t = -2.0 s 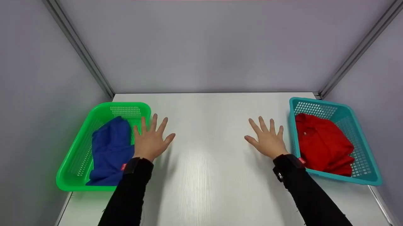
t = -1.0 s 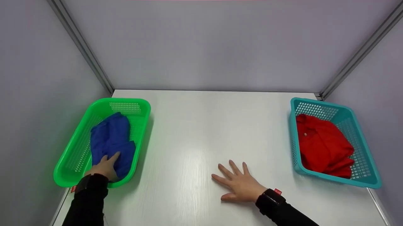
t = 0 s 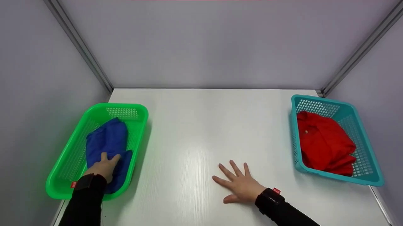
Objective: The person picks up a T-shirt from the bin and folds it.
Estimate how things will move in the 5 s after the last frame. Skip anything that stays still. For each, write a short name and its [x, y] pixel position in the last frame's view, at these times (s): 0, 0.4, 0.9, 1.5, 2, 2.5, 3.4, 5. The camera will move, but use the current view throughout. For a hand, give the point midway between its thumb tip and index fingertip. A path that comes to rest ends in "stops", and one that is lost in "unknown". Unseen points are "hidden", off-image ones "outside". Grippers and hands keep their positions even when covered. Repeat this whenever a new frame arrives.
blue T-shirt: [109, 150] [108, 151] [115, 139] [139, 73] [203, 138] [215, 143] [221, 139] [224, 162]

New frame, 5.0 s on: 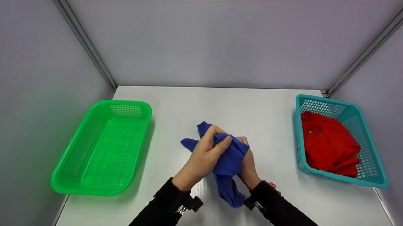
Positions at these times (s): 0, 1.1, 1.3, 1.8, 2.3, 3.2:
blue T-shirt: [228, 160] [222, 162] [232, 165] [222, 170] [222, 170] [221, 159]
left hand: [227, 138] [169, 129] [168, 132] [172, 145] [164, 154] [160, 125]
right hand: [230, 146] [265, 150] [265, 151] [255, 173] [265, 175] [284, 116]

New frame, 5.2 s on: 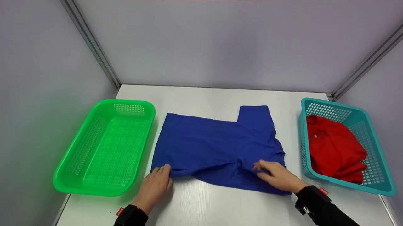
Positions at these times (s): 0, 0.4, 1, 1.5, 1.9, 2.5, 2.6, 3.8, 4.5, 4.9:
blue T-shirt: [222, 149] [223, 145] [226, 129] [227, 130] [228, 142] [226, 146] [227, 146] [227, 133] [226, 135] [226, 153]
left hand: [168, 176] [173, 175] [169, 159] [161, 157] [160, 164] [166, 167] [165, 167] [161, 138] [171, 157] [166, 160]
right hand: [257, 173] [257, 179] [263, 154] [291, 158] [299, 177] [292, 175] [293, 173] [281, 119] [262, 159] [264, 159]

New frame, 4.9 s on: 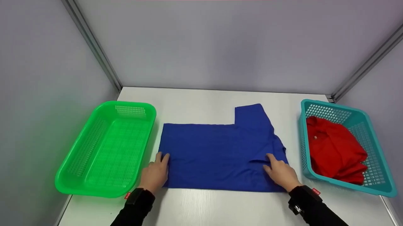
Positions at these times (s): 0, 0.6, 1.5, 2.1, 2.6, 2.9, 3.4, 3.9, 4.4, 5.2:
blue T-shirt: [227, 154] [227, 154] [228, 155] [226, 168] [226, 175] [226, 177] [226, 179] [228, 178] [228, 170] [224, 170]
left hand: [166, 161] [165, 157] [173, 166] [174, 167] [174, 165] [175, 168] [168, 166] [171, 161] [166, 141] [158, 153]
right hand: [265, 160] [268, 147] [261, 165] [261, 162] [260, 156] [262, 153] [271, 149] [270, 138] [278, 119] [279, 158]

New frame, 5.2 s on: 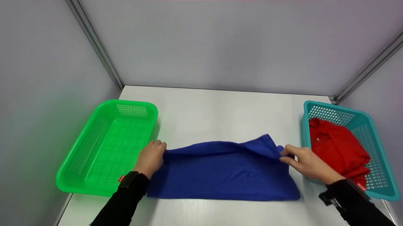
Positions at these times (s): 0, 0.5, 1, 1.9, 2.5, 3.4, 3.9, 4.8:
blue T-shirt: [225, 171] [224, 175] [224, 176] [226, 162] [220, 163] [217, 137] [218, 145] [218, 142]
left hand: [159, 153] [160, 161] [175, 169] [198, 186] [216, 198] [220, 163] [211, 178] [197, 185]
right hand: [280, 160] [280, 196] [254, 172] [232, 160] [226, 156] [227, 162] [230, 181] [235, 185]

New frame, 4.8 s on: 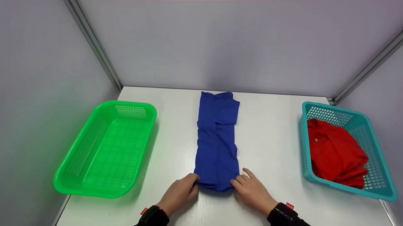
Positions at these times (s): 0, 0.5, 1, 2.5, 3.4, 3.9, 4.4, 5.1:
blue T-shirt: [217, 143] [217, 144] [219, 138] [219, 157] [218, 158] [220, 163] stops
left hand: [196, 186] [200, 182] [202, 175] [198, 151] [196, 196] [196, 182] [197, 151] [197, 145]
right hand: [234, 185] [238, 183] [247, 175] [234, 148] [240, 193] [250, 179] [243, 148] [237, 144]

